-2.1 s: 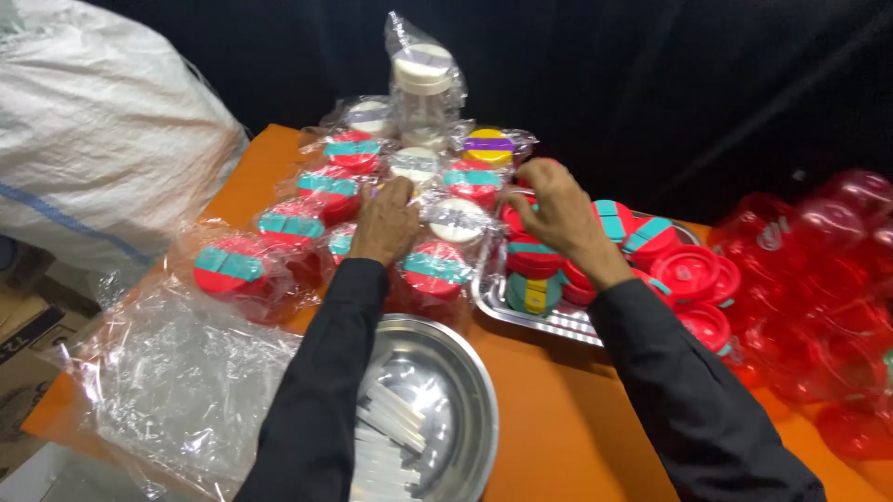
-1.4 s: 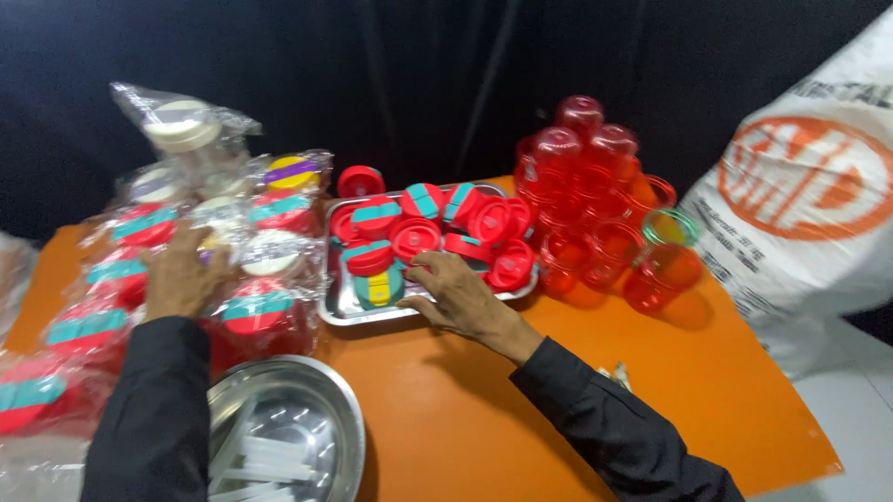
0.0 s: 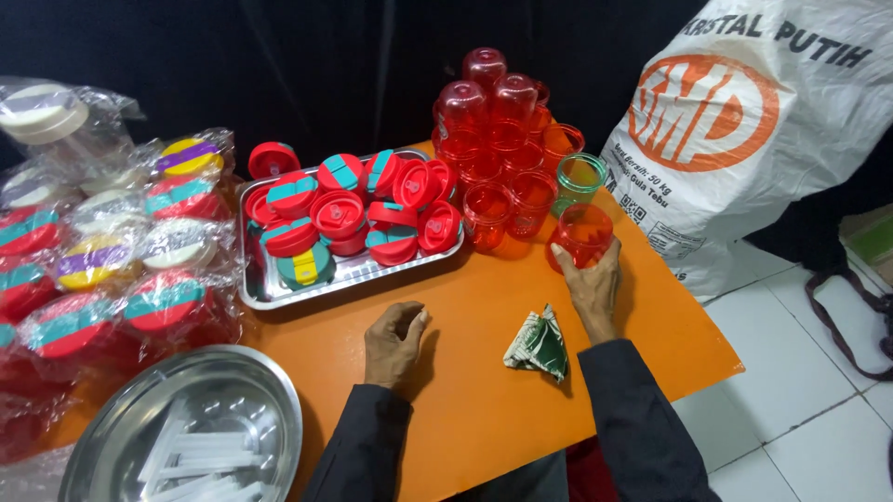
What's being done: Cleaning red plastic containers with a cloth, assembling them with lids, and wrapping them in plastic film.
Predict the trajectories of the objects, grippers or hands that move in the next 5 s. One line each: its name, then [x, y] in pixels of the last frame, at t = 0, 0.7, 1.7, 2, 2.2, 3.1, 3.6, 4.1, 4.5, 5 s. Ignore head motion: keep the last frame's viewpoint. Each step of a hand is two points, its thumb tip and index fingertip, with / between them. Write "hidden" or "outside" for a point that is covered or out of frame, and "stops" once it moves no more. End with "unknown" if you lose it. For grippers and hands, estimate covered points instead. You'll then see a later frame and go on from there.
translucent red plastic cup: [582, 237] [406, 296] [358, 302] [378, 301] [374, 302] [360, 323] [351, 323] [357, 325] [364, 324] [370, 326]
green and white patterned cloth: [537, 344] [537, 344] [461, 337] [433, 253] [348, 306] [335, 352] [329, 376] hidden hidden hidden
left hand: [424, 311]/[422, 305] [414, 321]/[378, 285] [300, 310]/[343, 288] [334, 305]/[346, 296] [335, 304]/[342, 295] [309, 302]/[327, 298] [285, 312]/[325, 299] [293, 309]/[319, 304] [308, 306]/[318, 301] [314, 308]/[322, 301]
right hand: [556, 247]/[598, 233] [411, 333]/[413, 279] [486, 305]/[482, 331] [460, 263]/[477, 236] [384, 300]/[364, 292] [351, 362]/[364, 382] [337, 398]/[353, 378] [366, 390]/[367, 361] [328, 406]/[338, 338] [321, 413]/[333, 334]

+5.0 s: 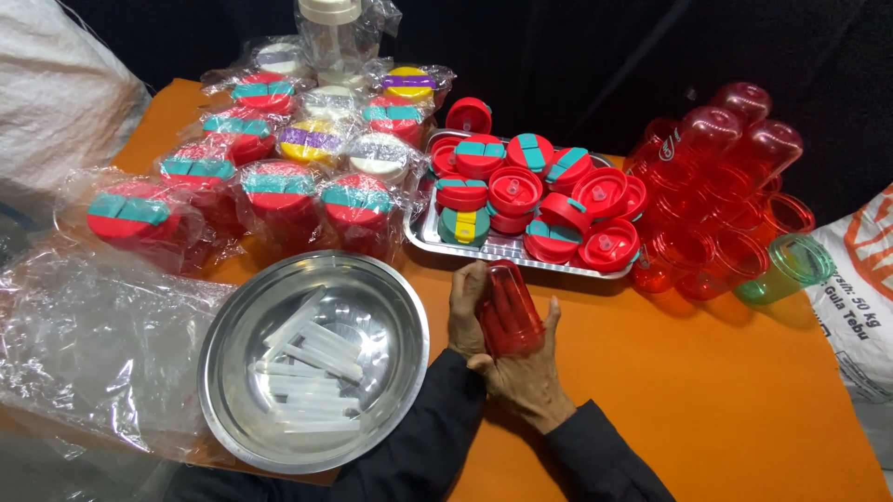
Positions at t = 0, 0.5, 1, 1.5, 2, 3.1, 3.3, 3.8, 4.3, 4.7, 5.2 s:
translucent red plastic cup: [509, 310] [512, 305] [507, 301] [504, 302] [503, 297] [494, 290] [488, 285] [487, 299] [503, 308] [489, 308] [494, 317]
green and white patterned cloth: hidden hidden [509, 344] [512, 347] [508, 344] [516, 339] [556, 321] [501, 280] [528, 271] [505, 288] [513, 282]
left hand: [492, 270]/[489, 265] [503, 270]/[494, 264] [491, 276]/[483, 268] [483, 274]/[486, 269] [495, 271]/[490, 271] [477, 266]/[481, 256] [478, 256]/[480, 255] [502, 275]/[505, 268] [495, 279]/[507, 273] [485, 274]/[501, 271] [496, 283]/[506, 280]
right hand: [456, 370]/[484, 301] [477, 370]/[486, 297] [494, 364]/[507, 380] [533, 341]/[475, 315] [492, 366]/[475, 302] [515, 336]/[519, 356] [578, 304]/[570, 312] [513, 328]/[502, 291] [539, 309]/[539, 270] [519, 328]/[506, 293] [523, 328]/[523, 288]

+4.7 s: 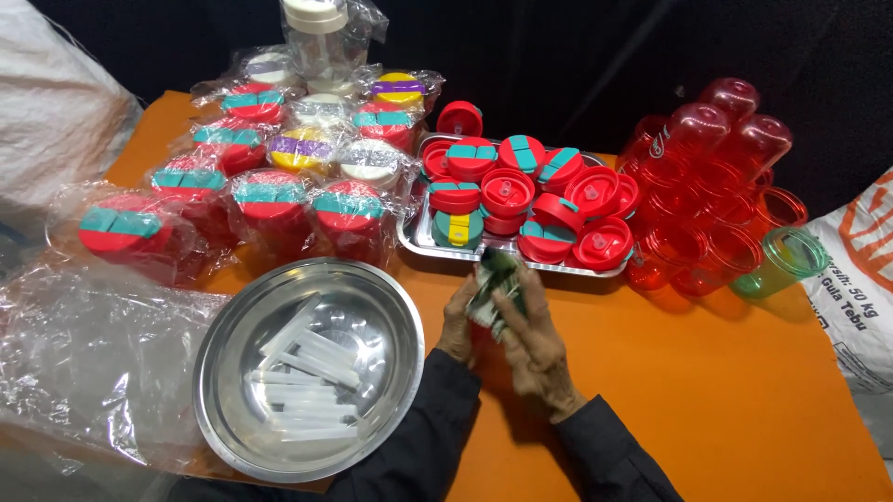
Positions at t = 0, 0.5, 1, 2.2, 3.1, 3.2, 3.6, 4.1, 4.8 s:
translucent red plastic cup: [484, 310] [488, 318] [493, 310] [517, 315] [497, 317] [511, 315] [491, 301] [487, 295] [493, 301]
green and white patterned cloth: [498, 289] [504, 283] [503, 278] [546, 271] [508, 289] [529, 274] [495, 295] [513, 291] [518, 281]
left hand: [479, 276]/[495, 272] [489, 284]/[500, 281] [489, 281]/[498, 271] [511, 290]/[510, 288] [491, 281]/[497, 271] [504, 289]/[510, 278] [481, 280]/[485, 277] [475, 278]/[476, 283] [503, 287]/[499, 268]
right hand: [513, 328]/[499, 293] [517, 328]/[515, 288] [525, 323]/[522, 286] [546, 309]/[544, 266] [530, 324]/[524, 294] [546, 313]/[548, 277] [523, 331]/[515, 300] [528, 335]/[520, 303] [525, 324]/[526, 287]

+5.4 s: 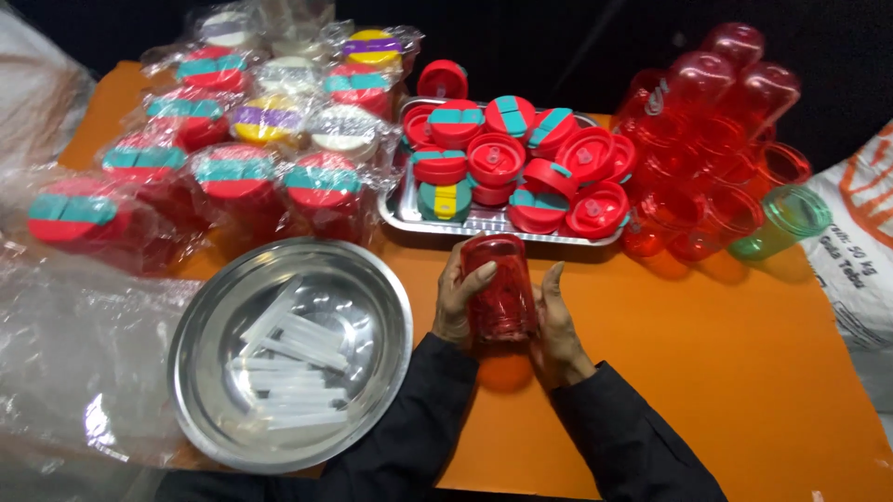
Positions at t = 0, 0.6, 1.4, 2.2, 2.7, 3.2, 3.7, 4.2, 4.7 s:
translucent red plastic cup: [500, 287] [485, 283] [483, 276] [546, 289] [590, 302] [688, 265] [664, 268] stops
green and white patterned cloth: [519, 318] [518, 339] [561, 309] [636, 332] [661, 349] stops
left hand: [494, 266]/[492, 240] [462, 246]/[464, 243] [473, 252]/[464, 240] [551, 272]/[521, 255] [557, 287]/[544, 274] [546, 287]/[539, 271] [527, 279]/[520, 263] [483, 256]/[479, 245] [473, 254]/[474, 240]
right hand: [560, 246]/[518, 308] [536, 274]/[500, 274] [578, 268]/[557, 307] [608, 353]/[663, 294] [576, 332]/[646, 274] [666, 269]/[734, 238] [644, 281]/[717, 238] [544, 258]/[569, 231] [482, 181]/[488, 173]

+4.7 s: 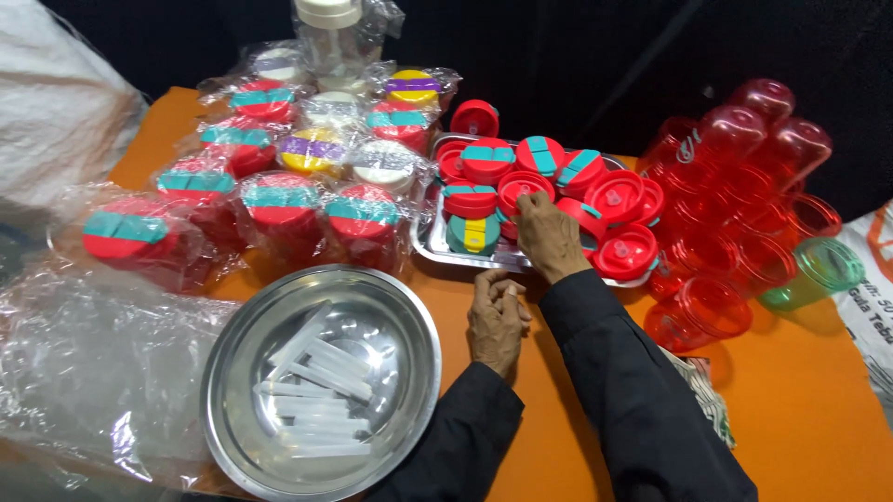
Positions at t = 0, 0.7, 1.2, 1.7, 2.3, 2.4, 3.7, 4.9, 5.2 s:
green and white patterned cloth: [702, 392] [702, 392] [702, 392] [667, 383] [605, 305] [539, 291] [526, 297] [510, 286] [528, 288]
red lid with teal flaps: [525, 194] [522, 244] [516, 302] [513, 301] [517, 302] [523, 310] [508, 294] [517, 319] [508, 306]
left hand: [507, 289]/[508, 275] [475, 278]/[504, 270] [488, 282]/[516, 281] [472, 277]/[523, 275] [480, 272]/[510, 276] [490, 276]/[513, 280] [470, 268]/[510, 265] [494, 275]/[523, 281] [479, 267]/[508, 264]
right hand: [515, 217]/[521, 210] [513, 277]/[522, 272] [522, 354]/[528, 331] [633, 409]/[668, 373] [612, 324]/[613, 317] [556, 308]/[550, 299] [542, 366]/[512, 319] [524, 302]/[522, 291] [548, 337]/[534, 308]

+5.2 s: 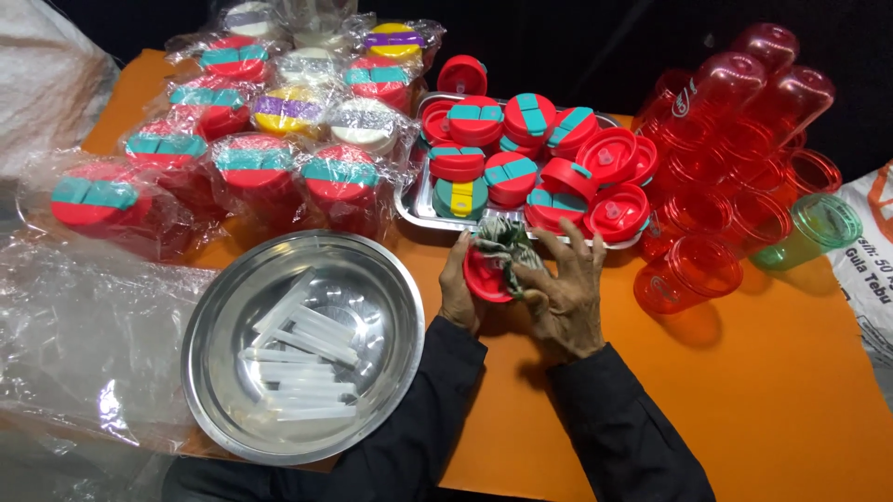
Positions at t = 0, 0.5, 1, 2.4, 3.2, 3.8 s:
green and white patterned cloth: [507, 250] [494, 268] [500, 271] [485, 258] [532, 243] [546, 233]
red lid with teal flaps: [493, 272] [508, 270] hidden [494, 254] [504, 261] [507, 256]
left hand: [464, 233]/[493, 229] [479, 245]/[519, 236] [493, 247]/[506, 234] [463, 235]/[488, 228] [515, 258]/[515, 254] [509, 257]/[513, 247]
right hand: [527, 300]/[516, 272] [502, 281]/[512, 249] [516, 272]/[517, 256] [493, 281]/[482, 266] [552, 243]/[530, 260] [552, 249]/[546, 250]

